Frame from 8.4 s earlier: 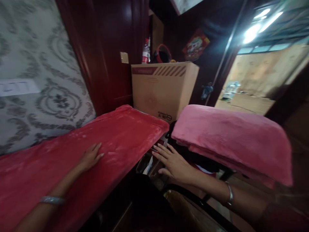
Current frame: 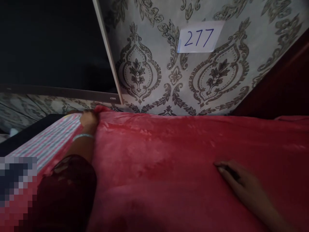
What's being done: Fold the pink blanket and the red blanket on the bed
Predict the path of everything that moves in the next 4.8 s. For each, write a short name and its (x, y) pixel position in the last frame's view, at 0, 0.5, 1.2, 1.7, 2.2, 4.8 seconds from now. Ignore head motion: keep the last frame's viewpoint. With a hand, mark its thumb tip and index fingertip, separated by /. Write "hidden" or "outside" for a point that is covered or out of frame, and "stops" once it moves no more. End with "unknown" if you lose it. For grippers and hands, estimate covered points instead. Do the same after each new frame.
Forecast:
red fleece blanket: (196, 177) (180, 181) (187, 160) (191, 152) (189, 156) (196, 157)
right hand: (219, 167)/(215, 165) (217, 163)/(211, 162) (290, 150)/(275, 143) outside outside unknown

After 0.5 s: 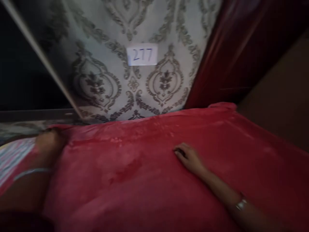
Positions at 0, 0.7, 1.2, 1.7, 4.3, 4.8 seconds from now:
red fleece blanket: (154, 177) (158, 156) (162, 149) (162, 152) (164, 151) (166, 154)
left hand: (53, 134)/(49, 136) (166, 136)/(162, 128) (162, 139)/(158, 129) (162, 141)/(159, 130) (170, 133)/(165, 127) (169, 138)/(166, 128)
right hand: (176, 152)/(173, 153) (212, 129)/(205, 127) (252, 115)/(251, 109) (247, 112)/(243, 113) outside (245, 132)/(246, 121)

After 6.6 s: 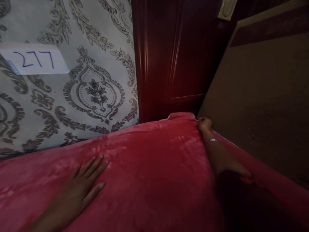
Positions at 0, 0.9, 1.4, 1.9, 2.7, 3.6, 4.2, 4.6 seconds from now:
red fleece blanket: (113, 190) outside outside outside outside outside outside outside
left hand: (100, 185)/(107, 162) (110, 186)/(109, 163) outside unknown
right hand: (200, 120)/(197, 120) (157, 144)/(156, 138) unknown

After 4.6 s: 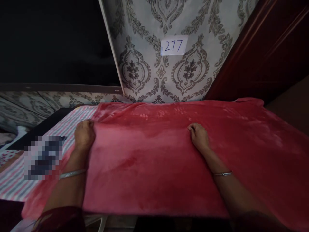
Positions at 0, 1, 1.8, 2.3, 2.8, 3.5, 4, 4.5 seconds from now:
red fleece blanket: (176, 151) (170, 150) (201, 160) (281, 165) (204, 149) (187, 156) (183, 154) (180, 153)
left hand: (92, 125)/(94, 124) (92, 129)/(91, 135) (59, 113)/(56, 117) unknown
right hand: (190, 128)/(188, 130) (183, 134)/(186, 138) (268, 122)/(254, 121) unknown

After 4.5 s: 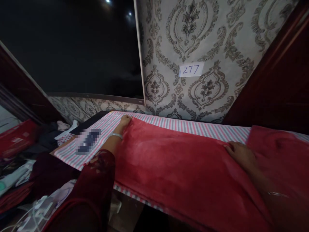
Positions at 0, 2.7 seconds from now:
red fleece blanket: (191, 168) (185, 157)
left hand: (134, 119)/(131, 119) (114, 141)/(112, 140)

